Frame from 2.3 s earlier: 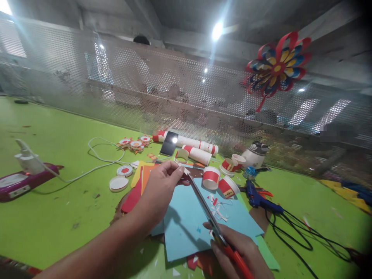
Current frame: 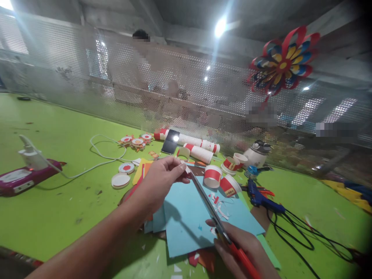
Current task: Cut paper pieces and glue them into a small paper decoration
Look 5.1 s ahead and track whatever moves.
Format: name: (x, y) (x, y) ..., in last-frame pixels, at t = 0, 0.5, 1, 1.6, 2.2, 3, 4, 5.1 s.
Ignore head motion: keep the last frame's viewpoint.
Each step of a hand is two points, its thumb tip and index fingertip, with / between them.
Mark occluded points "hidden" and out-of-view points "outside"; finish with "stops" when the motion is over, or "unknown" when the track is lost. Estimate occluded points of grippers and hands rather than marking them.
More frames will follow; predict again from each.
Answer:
right hand: (217, 240)/(209, 225) (222, 244)/(209, 227) (221, 244)/(207, 233) (222, 245)/(208, 230) (221, 242)/(210, 227) stops

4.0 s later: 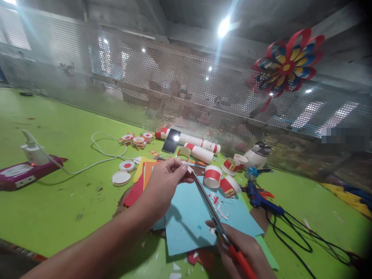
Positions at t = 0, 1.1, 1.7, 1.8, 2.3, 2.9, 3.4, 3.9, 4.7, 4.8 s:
right hand: (219, 239)/(209, 225) (218, 240)/(208, 225) (218, 239)/(207, 226) (219, 241)/(208, 226) (220, 241)/(208, 226) (219, 241)/(208, 226) (222, 246)/(209, 232) (222, 246)/(210, 233) (224, 247)/(210, 238) (224, 248)/(210, 234)

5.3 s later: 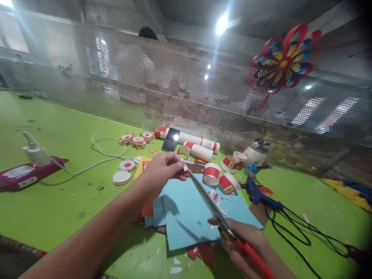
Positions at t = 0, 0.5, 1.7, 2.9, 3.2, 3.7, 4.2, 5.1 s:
scissors with red and yellow handles: (227, 229) (223, 226) (224, 230) (211, 221) (203, 228) (201, 235) (207, 242) (207, 242)
small white paper piece: (186, 168) (184, 164) (186, 168) (188, 169) (192, 181) (195, 190) (215, 197) (211, 207)
left hand: (189, 164)/(184, 168) (186, 160)/(183, 166) (188, 164)/(185, 168) (190, 166)/(188, 170) (195, 179)/(190, 181) (199, 189)/(193, 191) (217, 194)/(212, 197) (215, 205)/(210, 209)
right hand: (227, 240)/(209, 226) (217, 236)/(208, 227) (217, 238)/(207, 226) (206, 226)/(206, 216) (196, 230)/(202, 220) (204, 243)/(204, 228) (218, 209)/(210, 208) (213, 217)/(207, 223)

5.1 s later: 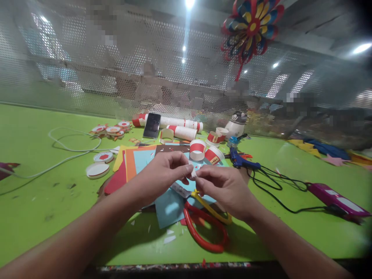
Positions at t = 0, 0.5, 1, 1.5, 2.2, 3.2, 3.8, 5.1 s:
right hand: (197, 182)/(191, 188) (198, 179)/(193, 188) (195, 180)/(192, 183) (195, 180)/(192, 183) (198, 179)/(194, 181) (204, 180)/(204, 186) (201, 179)/(197, 180) (201, 180)/(202, 184)

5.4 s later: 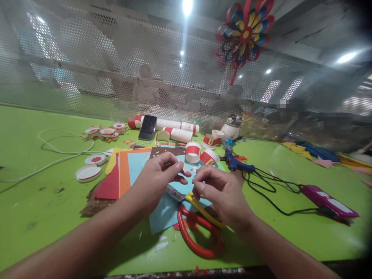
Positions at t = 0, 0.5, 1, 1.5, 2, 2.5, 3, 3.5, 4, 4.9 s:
scissors with red and yellow handles: (190, 210) (190, 210) (190, 210) (190, 210) (190, 210) (190, 210) (190, 210) (190, 210) (185, 210) (193, 175)
small white paper piece: (185, 168) (189, 174) (190, 175) (190, 176) (191, 175) (191, 175) (187, 169) (176, 157) (173, 156) (162, 139)
left hand: (186, 163)/(183, 170) (190, 169)/(189, 175) (192, 171)/(189, 176) (192, 172)/(189, 177) (193, 171)/(189, 177) (194, 170)/(190, 177) (188, 165)/(184, 171) (178, 154)/(176, 162) (175, 153)/(171, 161) (162, 136)/(162, 143)
right hand: (196, 186)/(198, 188) (194, 184)/(191, 180) (194, 182)/(191, 185) (195, 182)/(192, 187) (195, 182)/(190, 183) (196, 181)/(192, 182) (195, 189)/(206, 202) (199, 200)/(192, 191) (199, 228)/(184, 196) (193, 193)/(186, 174)

